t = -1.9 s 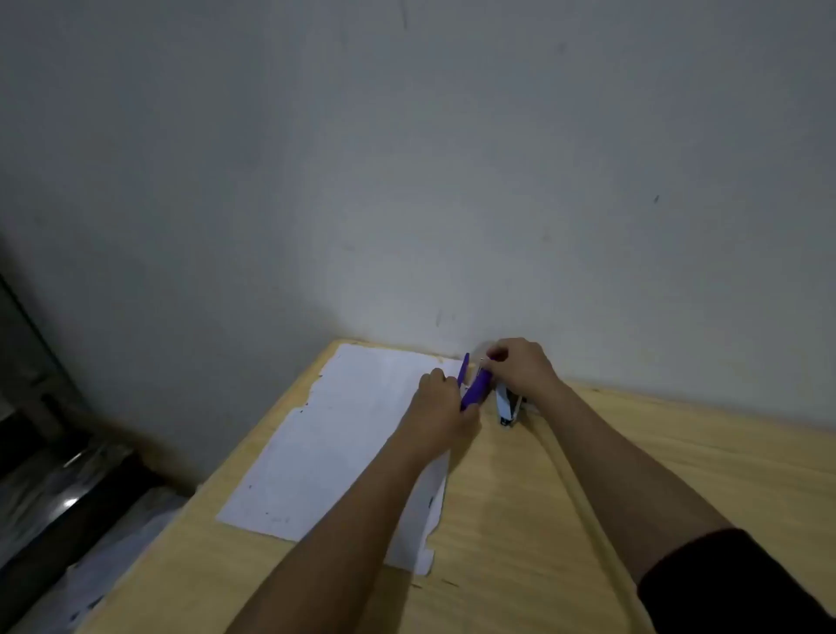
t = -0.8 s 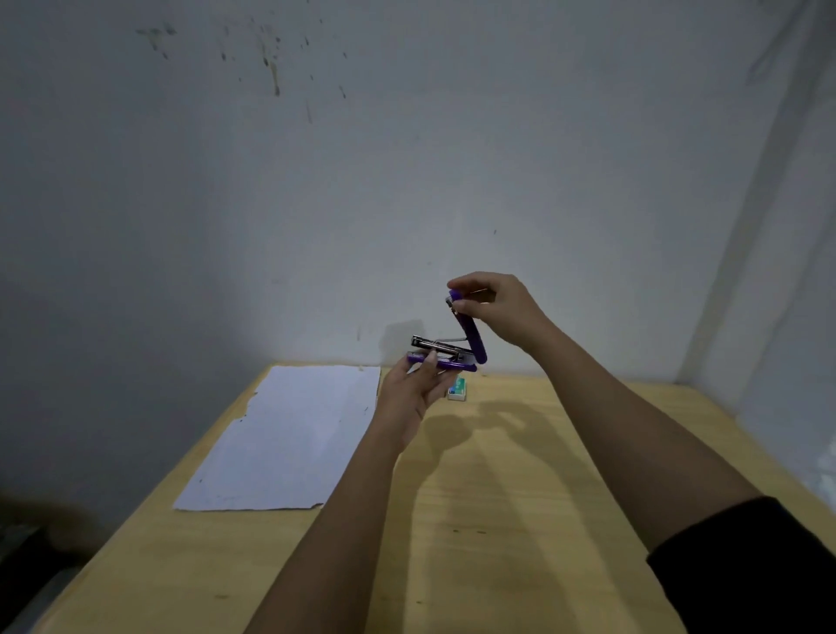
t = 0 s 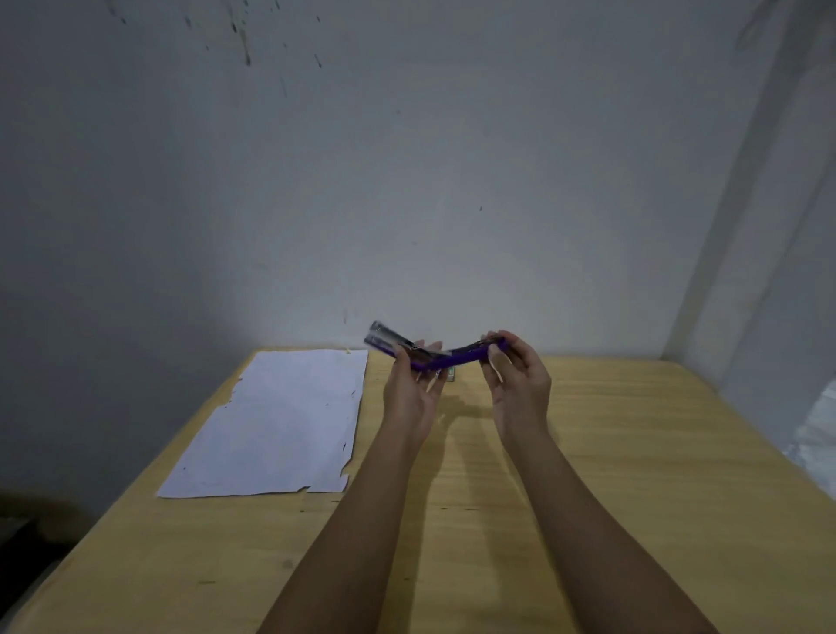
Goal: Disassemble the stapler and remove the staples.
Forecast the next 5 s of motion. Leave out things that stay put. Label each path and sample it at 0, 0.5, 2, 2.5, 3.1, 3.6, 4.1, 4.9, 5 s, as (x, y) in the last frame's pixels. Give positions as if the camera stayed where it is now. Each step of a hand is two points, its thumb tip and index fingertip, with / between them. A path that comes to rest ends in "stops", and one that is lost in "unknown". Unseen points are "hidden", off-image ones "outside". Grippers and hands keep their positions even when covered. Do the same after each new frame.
purple stapler: (428, 356) (435, 363) (335, 425) (372, 392) (412, 398) (411, 428) (404, 425) (390, 428) (390, 428)
green staple box: (449, 375) (449, 375) (449, 375) (449, 375) (449, 375) (449, 375) (444, 369) (497, 449) (488, 457)
left hand: (401, 347)/(423, 342) (398, 346)/(423, 351) (350, 359)/(350, 406) (386, 373)/(374, 399) (415, 396)/(398, 401) (409, 403)/(398, 397) (407, 402)/(394, 391) (463, 434)/(460, 407) (475, 458)/(471, 421)
right hand: (485, 352)/(494, 336) (477, 356)/(487, 341) (438, 394)/(426, 373) (429, 389)/(421, 384) (469, 426)/(461, 409) (475, 388)/(466, 378) (446, 376)/(442, 367) (507, 458)/(502, 442) (496, 465)/(490, 447)

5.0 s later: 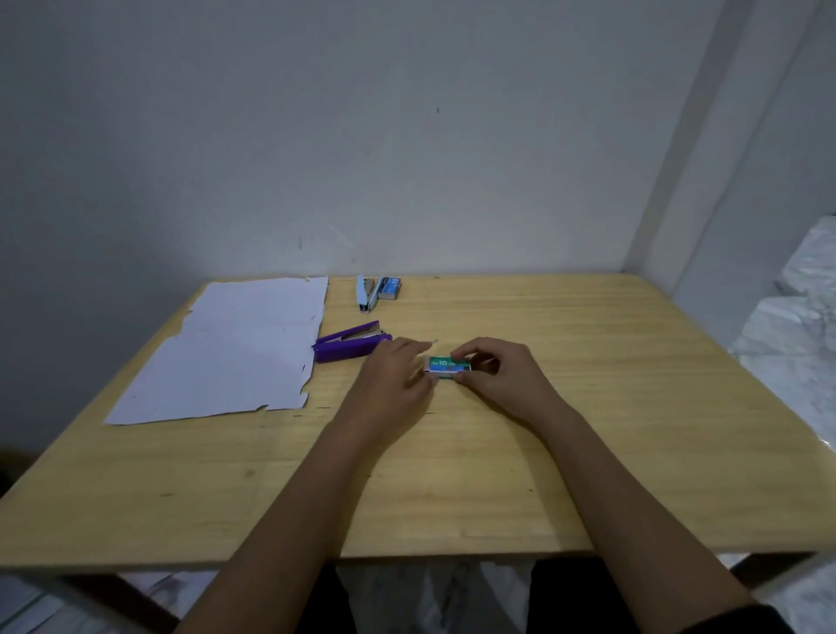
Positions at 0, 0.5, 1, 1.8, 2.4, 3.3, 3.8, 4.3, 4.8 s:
purple stapler: (349, 344) (349, 344) (349, 344) (349, 344) (349, 344) (349, 344) (367, 342) (368, 339) (379, 322)
green staple box: (448, 367) (453, 372) (431, 374) (440, 374) (450, 369) (436, 371) (469, 324) (480, 325) (473, 320)
left hand: (435, 368)/(431, 334) (426, 383)/(426, 360) (423, 387)/(410, 365) (422, 384)/(414, 362) (424, 378)/(429, 353) (426, 379)/(427, 353) (383, 353)/(370, 316) (372, 348)/(361, 323) (366, 313)/(378, 319)
right hand: (456, 374)/(450, 358) (473, 376)/(464, 359) (435, 366)/(426, 368) (425, 362)/(420, 359) (473, 348)/(475, 343) (441, 384)/(442, 358) (476, 331)/(479, 314) (487, 335)/(483, 320) (464, 334)/(451, 333)

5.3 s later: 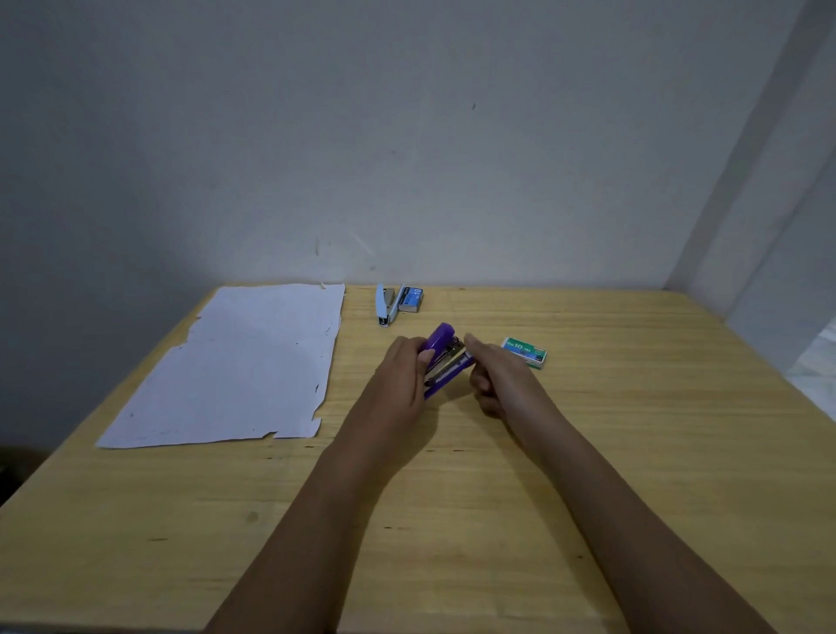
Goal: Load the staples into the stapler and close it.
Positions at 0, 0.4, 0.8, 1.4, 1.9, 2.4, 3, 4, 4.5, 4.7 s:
purple stapler: (441, 359) (405, 358) (408, 361) (418, 359) (413, 361) (392, 350) (390, 356) (398, 361) (414, 363) (417, 364)
small strip of staples: hidden hidden hidden hidden hidden hidden (482, 400) (501, 338) (475, 351) (474, 353)
left hand: (429, 348)/(432, 339) (355, 318)/(377, 309) (357, 313)/(377, 312) (424, 338)/(423, 333) (423, 349)/(412, 359) (402, 337)/(391, 349) (400, 343)/(387, 357) (409, 346)/(399, 356) (426, 352)/(415, 357) (430, 352)/(419, 358)
right hand: (469, 336)/(462, 368) (475, 349)/(466, 362) (481, 359)/(475, 360) (497, 349)/(482, 357) (513, 367)/(504, 349) (473, 377)/(450, 350) (482, 401)/(476, 380) (504, 339)/(499, 339) (475, 352)/(472, 346) (473, 355)/(470, 347)

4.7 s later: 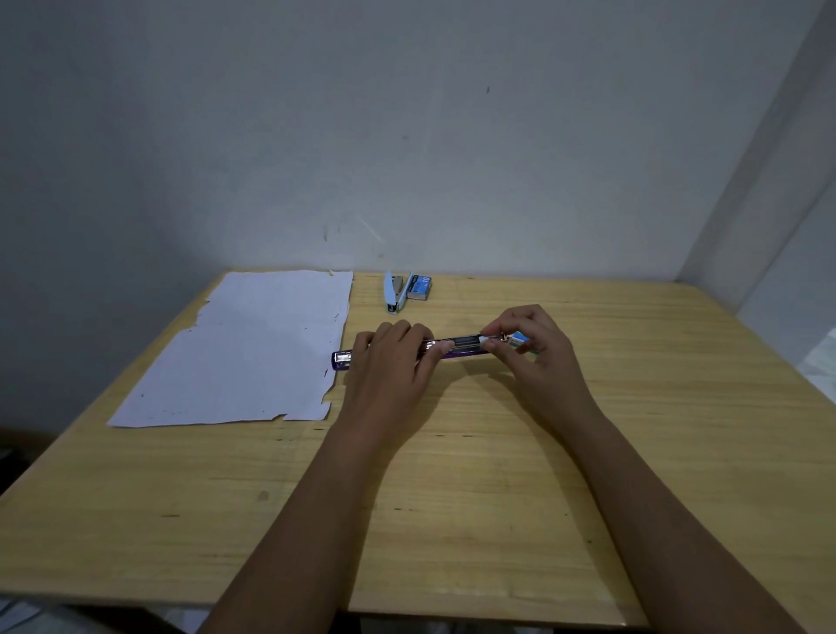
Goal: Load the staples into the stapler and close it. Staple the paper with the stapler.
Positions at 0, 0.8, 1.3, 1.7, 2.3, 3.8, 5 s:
purple stapler: (427, 349) (428, 348) (430, 344) (470, 339) (478, 331) (393, 290) (366, 223)
white sheet of paper: (249, 348) (249, 348) (249, 348) (249, 348) (249, 348) (249, 348) (253, 281)
small strip of staples: (485, 339) (488, 337) (489, 335) (526, 329) hidden hidden hidden
left hand: (441, 338)/(429, 344) (443, 338)/(430, 344) (447, 335)/(436, 341) (447, 345)/(433, 318) (436, 337)/(418, 312) (305, 269)/(310, 273) (182, 230)/(194, 246)
right hand: (483, 341)/(481, 333) (485, 340)/(485, 329) (510, 331)/(487, 328) (539, 333)/(531, 329) (549, 329)/(537, 320) (380, 321)/(388, 313) (327, 256)/(342, 230)

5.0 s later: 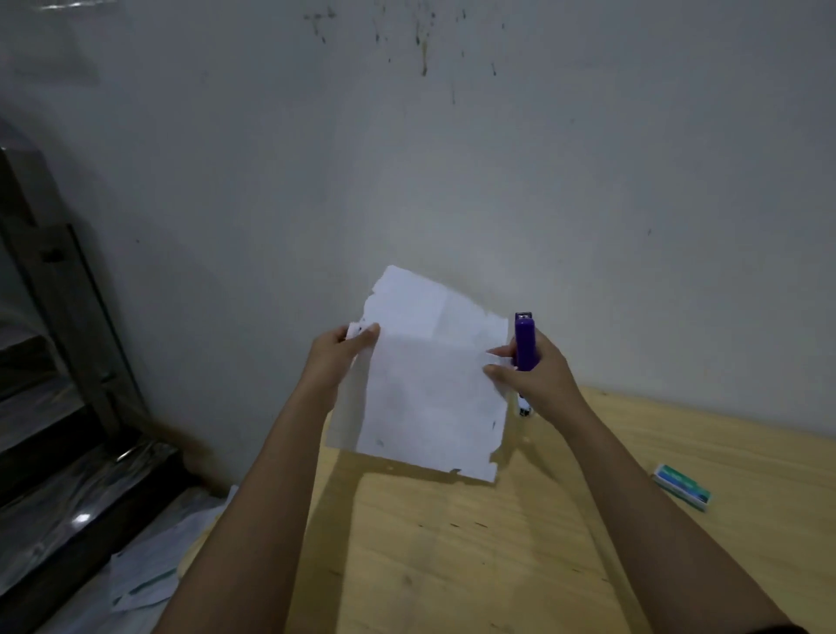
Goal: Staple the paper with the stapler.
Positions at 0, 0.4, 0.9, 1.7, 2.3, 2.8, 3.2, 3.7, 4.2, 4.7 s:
purple stapler: (525, 342) (573, 333) (579, 354) (470, 422) (476, 421) (473, 416) (480, 404) (479, 385) stops
light blue stapler: (525, 408) (525, 408) (525, 408) (525, 408) (525, 408) (525, 408) (525, 408) (525, 408) (521, 398) (517, 388)
white sheet of paper: (426, 379) (456, 377) (470, 347) (457, 328) (450, 336) (406, 339) (400, 390) (394, 386) (391, 390) (393, 394)
left hand: (379, 327)/(381, 338) (411, 344)/(376, 321) (431, 373)/(425, 354) (430, 367)/(420, 351) (433, 377)/(420, 354) (387, 378)/(387, 370) (381, 423)/(325, 392) (412, 409)/(399, 411) (414, 409)/(403, 390) (421, 414)/(404, 390)
right hand: (486, 365)/(503, 345) (524, 343)/(549, 335) (523, 368)/(557, 360) (466, 385)/(442, 404) (464, 379)/(460, 409) (470, 383)/(451, 404) (469, 395)/(481, 409) (470, 377)/(494, 375) (498, 373)/(512, 362) (529, 411)/(530, 386)

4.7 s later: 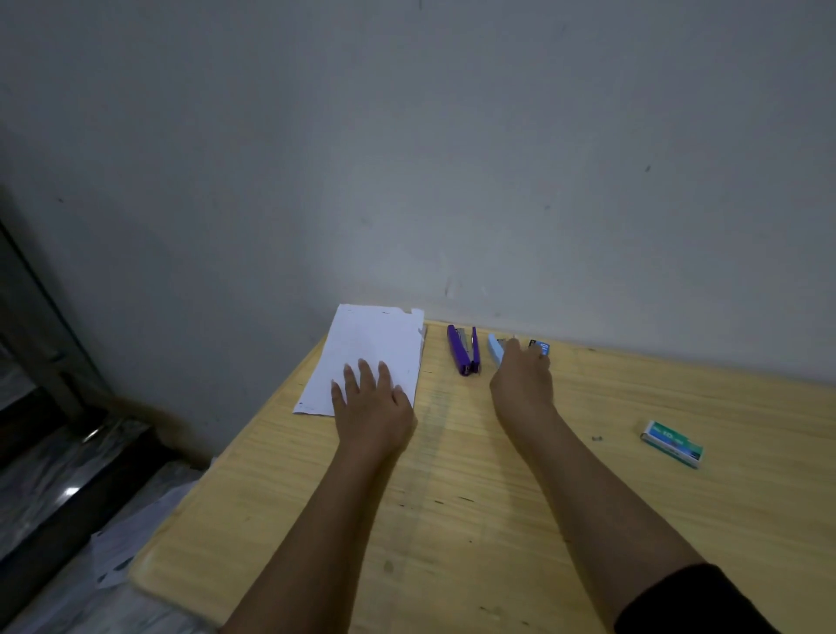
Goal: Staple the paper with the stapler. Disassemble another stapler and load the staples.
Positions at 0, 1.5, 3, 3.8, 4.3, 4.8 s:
light blue stapler: (500, 349) (577, 388) (587, 445) (567, 424) (560, 420) (557, 400)
small strip of staples: hidden (615, 378) hidden hidden (590, 423) hidden
left hand: (398, 383)/(379, 357) (501, 346)/(498, 334) (576, 415)/(545, 430) (551, 416)/(535, 398) (546, 401)/(536, 412) (530, 383)/(526, 396)
right hand: (513, 373)/(514, 346) (621, 384)/(601, 386) (604, 394)/(585, 398) (606, 398)/(587, 400) (588, 394)/(578, 386) (580, 439)/(549, 408)

